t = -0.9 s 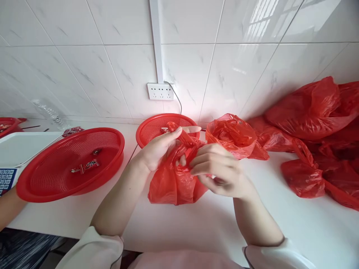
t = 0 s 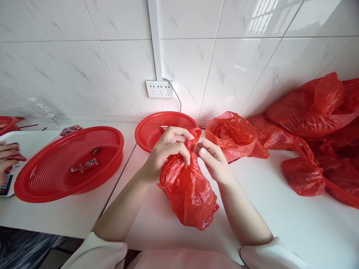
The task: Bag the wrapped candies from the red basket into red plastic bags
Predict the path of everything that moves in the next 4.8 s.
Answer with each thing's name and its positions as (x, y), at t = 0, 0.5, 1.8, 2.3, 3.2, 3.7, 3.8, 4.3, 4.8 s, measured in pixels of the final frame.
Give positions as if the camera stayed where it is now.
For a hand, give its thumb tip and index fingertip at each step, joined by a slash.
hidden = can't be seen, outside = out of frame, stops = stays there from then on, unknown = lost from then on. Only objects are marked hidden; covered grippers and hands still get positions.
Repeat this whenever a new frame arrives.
red plastic bag: (188, 187) (196, 174) (192, 181) (202, 186) (339, 165) stops
red plastic bag: hidden hidden hidden hidden (232, 130) (232, 127) (234, 126) (234, 109) (172, 171)
left hand: (191, 158)/(188, 168) (170, 150)/(178, 170) (183, 181)/(184, 186) (189, 184)/(187, 191) (188, 184)/(195, 180) unknown
right hand: (195, 153)/(188, 146) (231, 130)/(222, 135) (199, 184)/(196, 172) (208, 184)/(210, 190) (291, 142)/(289, 138) (249, 121)/(249, 122) (255, 117)/(254, 119) (264, 94)/(265, 97) (200, 229)/(200, 221)

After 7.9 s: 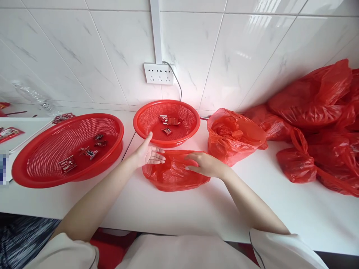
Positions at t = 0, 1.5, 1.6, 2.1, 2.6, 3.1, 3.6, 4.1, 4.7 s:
round red mesh basket: (167, 123) (180, 121) (181, 121) (181, 122) (179, 121) (180, 121) (163, 105) (155, 103) (163, 110)
red wrapped candy: (179, 121) (179, 121) (179, 121) (179, 121) (184, 131) (189, 142) (183, 147) (182, 154) (181, 162)
small dark wrapped candy: (167, 132) (167, 132) (167, 132) (167, 132) (167, 132) (167, 132) (167, 132) (167, 132) (174, 160)
left hand: (156, 137)/(163, 154) (168, 158)/(172, 154) (168, 158)/(172, 154) (167, 158)/(171, 154) (166, 158)/(171, 156) (164, 157)/(169, 155) (157, 149)/(158, 142) (156, 148)/(156, 140) (159, 150)/(160, 142)
right hand: (188, 167)/(184, 161) (177, 153)/(174, 144) (176, 154)/(173, 142) (176, 156)/(172, 149) (192, 146)/(188, 135) (186, 144)/(185, 143) (185, 146)/(184, 143) (180, 162)/(174, 151) (181, 150)/(178, 154)

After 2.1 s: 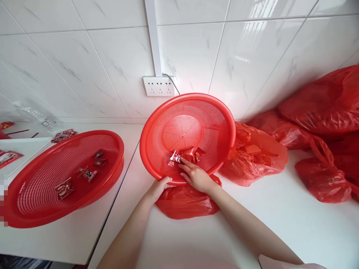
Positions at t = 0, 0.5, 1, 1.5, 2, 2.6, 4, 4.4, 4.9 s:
round red mesh basket: (187, 138) (185, 137) (186, 136) (167, 122) (159, 120) (167, 127) (175, 129) (177, 130) (178, 131)
red wrapped candy: (199, 154) (199, 158) (199, 163) (194, 174) (194, 183) (193, 198) stops
small dark wrapped candy: (173, 150) (173, 150) (173, 150) (173, 150) (173, 150) (181, 184) (186, 201) stops
red and white wrapped candy: (174, 158) (174, 158) (174, 158) (174, 158) (174, 158) (174, 158) (201, 152) (206, 148) (201, 154)
left hand: (173, 178)/(178, 171) (172, 177)/(178, 174) (170, 177)/(175, 172) (162, 169)/(162, 160) (160, 169)/(160, 158) (164, 170)/(164, 160) (169, 173)/(171, 162) stops
right hand: (183, 174)/(178, 166) (200, 161)/(195, 149) (195, 163)/(193, 160) (195, 168)/(192, 164) (189, 185)/(182, 173) (190, 172)/(186, 176) (201, 155)/(200, 149) (207, 147)/(204, 145) (204, 149)/(197, 153)

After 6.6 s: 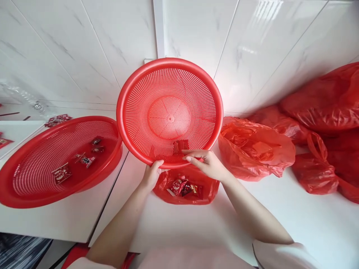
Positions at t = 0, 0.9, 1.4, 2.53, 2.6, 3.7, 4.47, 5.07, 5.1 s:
round red mesh basket: (170, 114) (175, 116) (175, 117) (180, 119) (180, 119) (180, 120) (172, 116) (167, 118) (166, 118)
large red candy packet: (181, 147) (195, 142) (200, 147) (193, 155) (191, 154) (194, 149) (185, 172) hidden hidden
right hand: (190, 160)/(183, 159) (199, 144)/(194, 144) (200, 145)/(200, 140) (190, 161)/(191, 157) (190, 161)/(192, 159) (194, 157)/(193, 145) (195, 170)/(190, 170) (198, 179)/(191, 176) (197, 182)/(190, 177)

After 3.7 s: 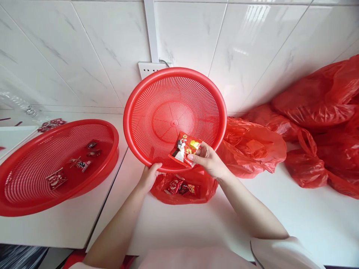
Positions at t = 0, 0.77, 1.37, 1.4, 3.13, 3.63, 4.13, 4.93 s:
red plastic bag: (183, 188) (183, 188) (183, 188) (183, 188) (183, 188) (183, 188) (183, 188) (192, 189)
round red mesh basket: (175, 121) (166, 118) (161, 119) (161, 120) outside (37, 179) (40, 171) (40, 171)
large red candy packet: (187, 149) (180, 171) hidden hidden hidden hidden hidden hidden
right hand: (189, 157)/(189, 146) (190, 169)/(186, 170) (194, 178)/(188, 176) (193, 181)/(186, 177) (129, 216)/(127, 193) (86, 188)/(99, 168) (135, 243)/(121, 234) (226, 175)/(223, 155)

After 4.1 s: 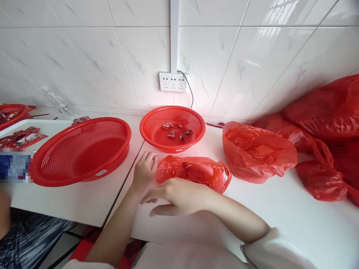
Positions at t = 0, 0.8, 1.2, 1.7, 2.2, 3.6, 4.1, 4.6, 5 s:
red plastic bag: (194, 173) (204, 176) (269, 176) (210, 166) (203, 156) (214, 150) (213, 160) (196, 167) (246, 202)
right hand: (153, 213)/(142, 205) (234, 170)/(231, 152) (266, 115)/(270, 94) (226, 137)/(220, 124) (218, 148)/(219, 148) (249, 130)/(244, 134) (256, 143)/(249, 143) (191, 174)/(189, 160) (261, 192)/(258, 198)

